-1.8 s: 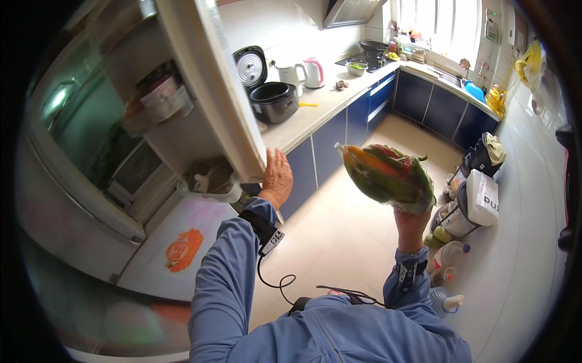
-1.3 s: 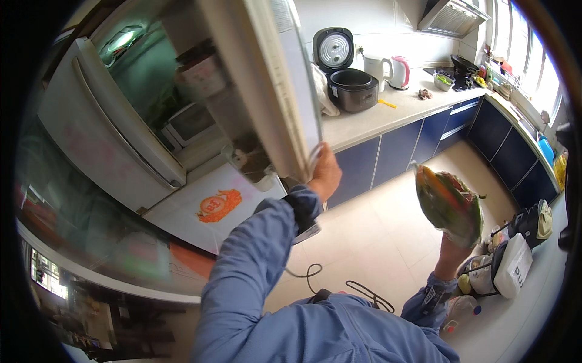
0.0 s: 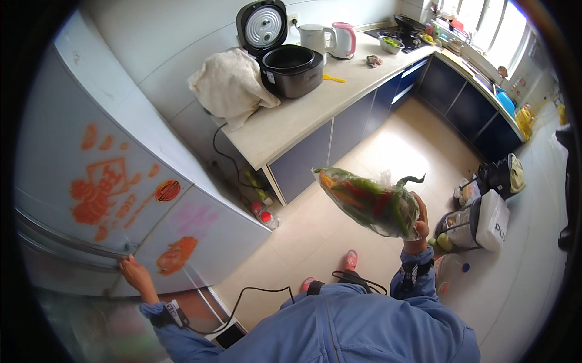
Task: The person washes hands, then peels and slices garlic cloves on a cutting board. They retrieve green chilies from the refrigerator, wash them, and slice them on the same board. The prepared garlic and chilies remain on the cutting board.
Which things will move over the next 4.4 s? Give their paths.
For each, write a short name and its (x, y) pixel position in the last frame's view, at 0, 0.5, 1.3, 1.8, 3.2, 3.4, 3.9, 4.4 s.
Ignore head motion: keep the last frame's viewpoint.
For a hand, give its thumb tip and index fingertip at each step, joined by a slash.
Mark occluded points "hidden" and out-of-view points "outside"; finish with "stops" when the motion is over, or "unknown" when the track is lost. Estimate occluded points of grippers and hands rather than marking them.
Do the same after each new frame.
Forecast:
refrigerator door: (105, 181) (115, 154) hidden hidden hidden hidden hidden hidden
plastic bag of chilies: (371, 201) (407, 134) (417, 74) (445, 71) (408, 50) (397, 55) (389, 57) (390, 51)
left hand: (130, 255)/(130, 262) (333, 163)/(334, 160) (413, 72)/(418, 75) (441, 72)/(445, 76) (409, 53)/(401, 53) (391, 56)/(384, 51) (383, 57)/(383, 57) (381, 55)/(380, 54)
right hand: (417, 223)/(401, 197) (425, 160)/(423, 138) (431, 77)/(431, 70) (450, 71)/(451, 72) (413, 46)/(413, 46) (398, 49)/(397, 49) (386, 47)/(388, 47) (386, 35)/(386, 34)

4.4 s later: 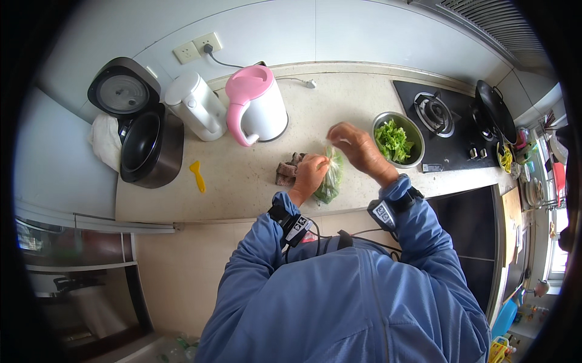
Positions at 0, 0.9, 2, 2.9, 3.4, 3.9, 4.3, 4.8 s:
left hand: (326, 165)/(325, 161) (315, 145)/(314, 153) (327, 163)/(326, 150) (311, 154)/(311, 151) (325, 165)/(322, 164) (320, 167)/(318, 165) (313, 166)/(308, 162) (319, 170)/(320, 167)
right hand: (335, 143)/(334, 138) (332, 166)/(333, 163) (341, 161)/(338, 159) (344, 159)/(343, 158) (354, 161)/(352, 161) (337, 172)/(338, 164) (346, 164)/(343, 163) (341, 162)/(342, 161)

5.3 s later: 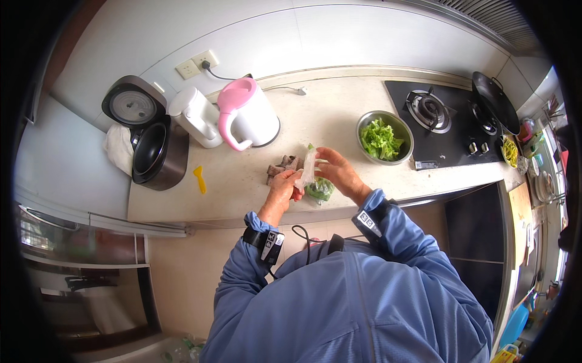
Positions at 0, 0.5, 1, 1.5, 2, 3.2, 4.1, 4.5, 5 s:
plastic bag of chilies: (316, 179) (315, 179) (314, 174) (319, 174) (321, 173) (323, 172) (315, 177) (310, 166) (318, 170)
green chilies: hidden hidden hidden hidden hidden (323, 161) (310, 139) (268, 145) (290, 157)
left hand: (301, 173)/(302, 177) (311, 171)/(308, 165) (282, 144)/(285, 150) (302, 158)/(299, 160) (300, 146)/(300, 159) (308, 145)/(305, 150) (316, 155)/(315, 143) (275, 146)/(283, 147) (300, 165)/(294, 163)
right hand: (320, 164)/(317, 152) (317, 157)/(317, 152) (324, 175)/(330, 167) (348, 159)/(345, 161) (347, 151)/(352, 143) (329, 164)/(329, 161) (316, 160)/(318, 147) (321, 161)/(318, 155) (321, 180)/(317, 179)

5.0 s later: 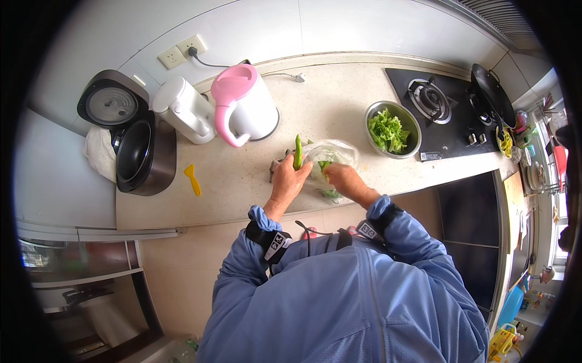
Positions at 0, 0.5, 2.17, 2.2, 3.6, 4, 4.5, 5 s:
green chilies: (298, 153) (305, 152) (384, 185) (389, 189) (485, 311) (493, 311) (488, 326) (485, 342)
left hand: (310, 162)/(302, 160) (311, 162)/(301, 156) (381, 196)/(376, 193) (386, 201)/(380, 198) (479, 315)/(477, 315) (490, 317)/(487, 317) (490, 327)/(487, 331) (486, 344)/(482, 346)
right hand: (330, 176)/(325, 174) (322, 163)/(323, 162) (397, 199)/(396, 196) (401, 206)/(400, 202) (483, 321)/(483, 319) (488, 320)/(488, 322) (482, 333)/(483, 330) (482, 344)/(481, 343)

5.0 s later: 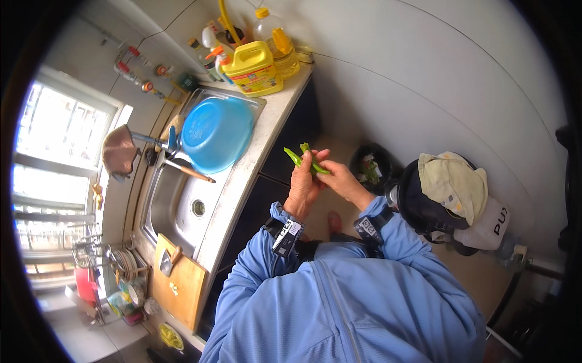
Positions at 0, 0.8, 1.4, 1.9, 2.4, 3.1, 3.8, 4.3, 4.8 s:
green chilies: (306, 162) (329, 148) (212, 192) (174, 208) (167, 190) (164, 184) (170, 193) stops
chrome faucet handle: (172, 141) (172, 141) (172, 141) (172, 141) (170, 144) (164, 150) stops
left hand: (306, 152)/(314, 153) (327, 139)/(336, 140) (211, 183)/(216, 180) (166, 209)/(175, 201) (159, 190)/(163, 186) (164, 179)/(167, 180) (163, 189)/(166, 187) stops
right hand: (317, 174)/(315, 172) (354, 155)/(350, 154) (364, 135)/(363, 135) (180, 165)/(180, 167) (175, 136)/(173, 135) (165, 174)/(166, 174) (169, 189)/(171, 193) (166, 196)/(170, 192) (169, 188)/(175, 193)

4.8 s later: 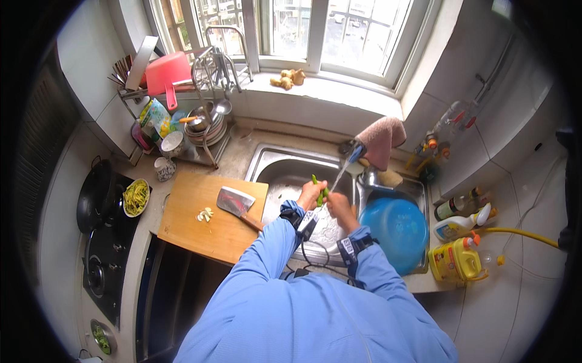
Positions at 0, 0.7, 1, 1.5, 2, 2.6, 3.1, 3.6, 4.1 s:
green chilies: (319, 191) (325, 197) (325, 198) (320, 195) (319, 196) (317, 192) (318, 193) (310, 203) (314, 197)
left hand: (325, 182)/(325, 186) (325, 184)/(330, 188) (328, 189)/(330, 191) (326, 201)/(328, 201) (324, 203)/(322, 201) (322, 195)/(323, 193) (324, 198)/(324, 196) (314, 193)/(317, 194) (321, 199)/(322, 199)
right hand: (329, 192)/(326, 202) (335, 190)/(330, 188) (333, 193)/(327, 193) stops

